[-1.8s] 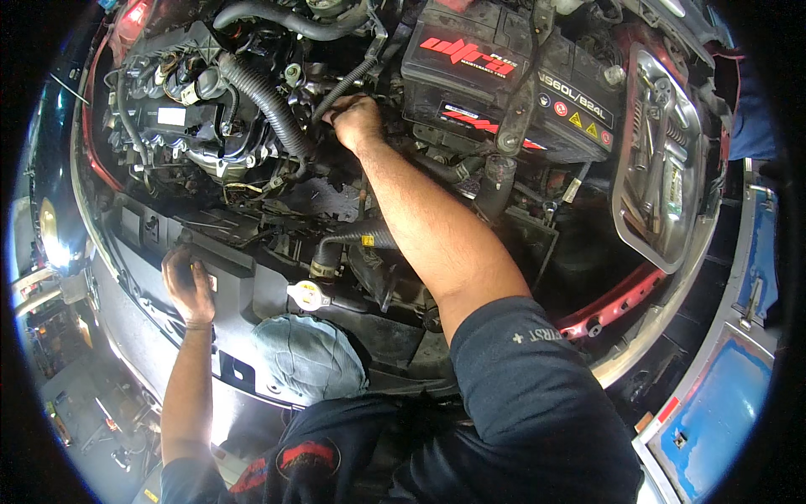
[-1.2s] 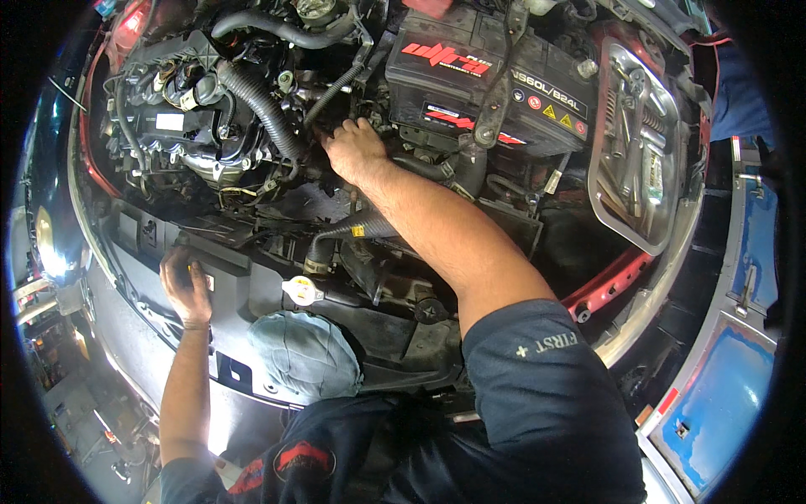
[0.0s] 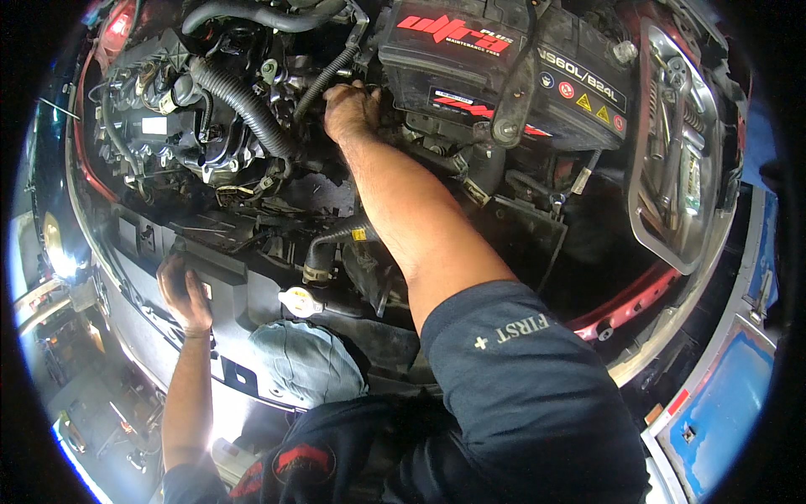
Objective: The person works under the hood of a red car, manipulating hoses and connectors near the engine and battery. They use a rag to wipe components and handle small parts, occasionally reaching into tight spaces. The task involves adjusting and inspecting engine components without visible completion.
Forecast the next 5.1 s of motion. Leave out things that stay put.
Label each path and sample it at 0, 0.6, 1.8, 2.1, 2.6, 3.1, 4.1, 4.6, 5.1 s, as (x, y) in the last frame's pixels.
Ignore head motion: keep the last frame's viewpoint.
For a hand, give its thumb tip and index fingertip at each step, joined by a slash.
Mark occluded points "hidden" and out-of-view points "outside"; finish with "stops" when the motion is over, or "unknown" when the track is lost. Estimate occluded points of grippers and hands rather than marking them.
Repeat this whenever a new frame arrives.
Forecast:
right hand: (330, 105)/(337, 94) (319, 93)/(326, 102) (321, 96)/(328, 94) (318, 98)/(324, 90) (321, 100)/(323, 92) (331, 108)/(336, 100) (321, 120)/(333, 101) (342, 133)/(342, 102) (346, 128)/(350, 118)

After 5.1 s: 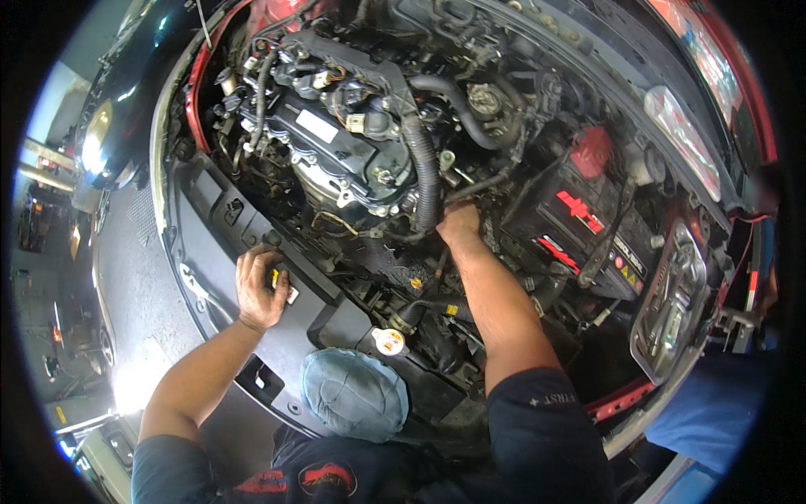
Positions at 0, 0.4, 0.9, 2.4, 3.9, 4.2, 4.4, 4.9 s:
blue-grey rag with a dark side: (354, 393) (354, 393) (354, 393) (354, 393) (339, 427) (353, 435) (332, 389) (313, 417)
left hand: (283, 274)/(276, 258) (279, 272)/(276, 256) (279, 271)/(274, 253) (278, 270)/(274, 251) (309, 465)/(325, 410) (346, 433)/(357, 420) (343, 351)/(372, 371) (308, 436)/(321, 430)
right hand: (439, 218)/(444, 210) (435, 212)/(439, 203) (423, 202)/(433, 188) (432, 201)/(439, 196) (333, 420)/(315, 402) (315, 435)/(336, 427) (281, 442)/(291, 429) (299, 431)/(311, 428)

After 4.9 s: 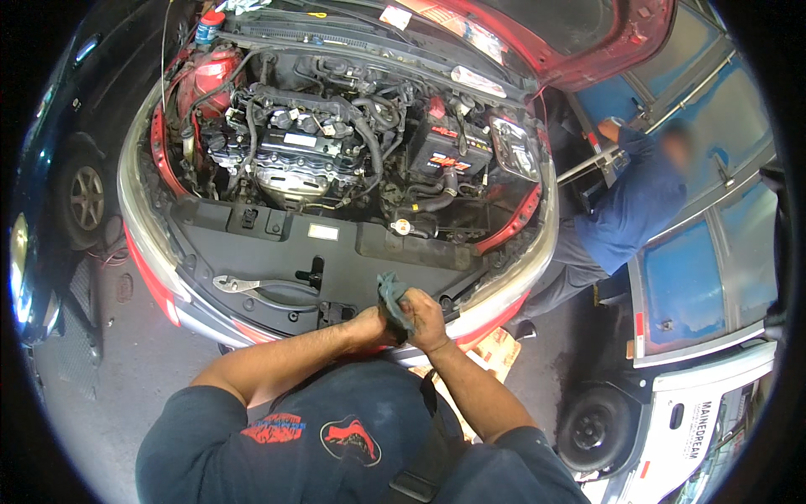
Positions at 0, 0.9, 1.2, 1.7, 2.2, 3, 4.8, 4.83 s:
blue-grey rag with a dark side: (394, 306) (385, 268) (375, 258) (375, 258) (389, 250) (363, 268) stops
left hand: (398, 337)/(402, 327) (390, 254)/(383, 245) (436, 357)/(466, 335) (372, 464)/(400, 454) (401, 263)/(396, 240) (372, 277)/(360, 261) stops
right hand: (400, 305)/(402, 301) (430, 373)/(436, 364) (453, 463)/(453, 468) (455, 445)/(457, 449) (446, 285)/(443, 278) (441, 216)/(440, 214) (450, 230)/(456, 230) (450, 228)/(455, 228)

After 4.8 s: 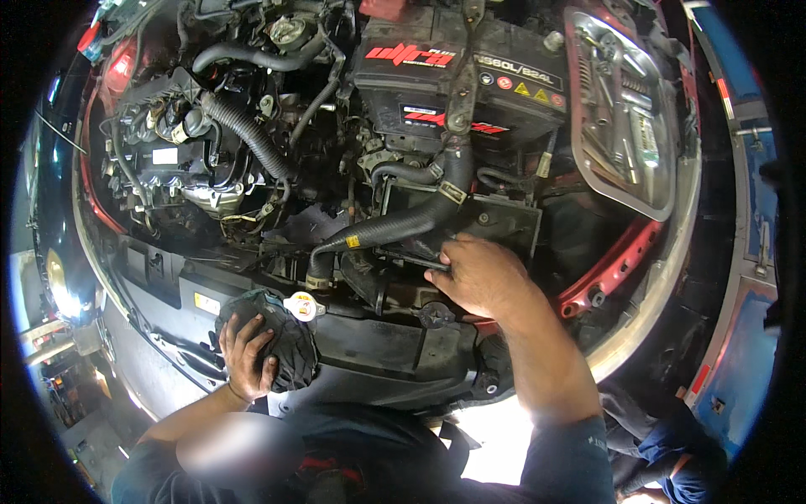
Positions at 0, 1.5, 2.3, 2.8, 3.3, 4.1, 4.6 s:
short black rubber hose with clamp: (403, 171) (368, 134) (360, 143) (360, 143) (360, 143) (368, 161) (362, 143)
small clear plastic bag: hidden hidden (454, 223) hidden outside stops
left hand: (273, 356)/(266, 333) (374, 151)/(359, 141) (305, 208)/(310, 197) (225, 293)/(225, 283) stops
right hand: (434, 274)/(454, 264) (428, 188)/(444, 216) (472, 235)/(474, 219) unknown

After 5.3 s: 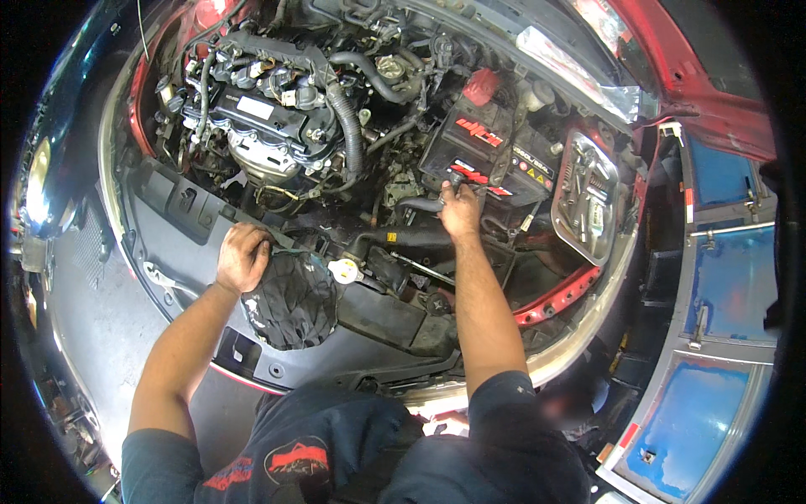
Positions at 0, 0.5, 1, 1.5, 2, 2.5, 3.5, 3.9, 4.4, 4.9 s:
sealant tube with white nozzle: (597, 217) (597, 217) (592, 206) (545, 259) (431, 359) (307, 439) (197, 457) (207, 470) (216, 462) (225, 462)
left hand: (265, 247)/(265, 241) (266, 243)/(267, 240) (266, 240)/(264, 238) (267, 238)/(266, 236) (300, 283)/(294, 255) (281, 409)/(295, 408) (193, 429)/(206, 420) (221, 448)/(218, 426) (243, 445)/(222, 425) (245, 446)/(233, 431)
right hand: (442, 181)/(448, 189) (464, 189)/(473, 185) (588, 215)/(597, 218) (588, 211)/(596, 211) (449, 363)/(452, 336) (294, 443)/(305, 419) (223, 501)/(221, 487) (256, 498)/(254, 496) (266, 491)/(267, 485) (354, 498)/(358, 500)

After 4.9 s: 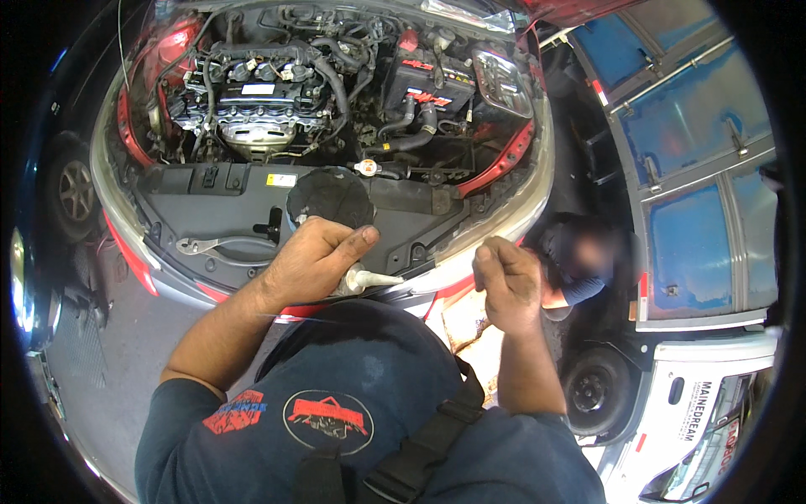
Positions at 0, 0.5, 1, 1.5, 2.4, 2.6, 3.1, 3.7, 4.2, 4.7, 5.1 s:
sealant tube with white nozzle: (353, 281) (388, 270) (402, 268) (416, 261) (461, 237) (465, 227) (473, 201) (475, 192) (466, 200) (459, 207) (452, 213)
left hand: (373, 230)/(343, 268) (399, 220)/(367, 259) (415, 222)/(381, 253) (429, 219)/(395, 246) (469, 203)/(441, 228) (471, 194)/(446, 218) (476, 173)/(456, 193) (480, 167)/(460, 186) (471, 175)/(448, 198) (460, 179)/(437, 207) (454, 186)/(430, 211)
right hand: (472, 260)/(476, 271) (455, 297)/(451, 266) (471, 316)/(453, 261) (488, 307)/(464, 257) (529, 268)/(494, 232) (531, 255)/(496, 223) (527, 223)/(496, 200) (531, 216)/(501, 192) (526, 218)/(496, 196) (530, 221)/(496, 197) (527, 227)/(491, 202)

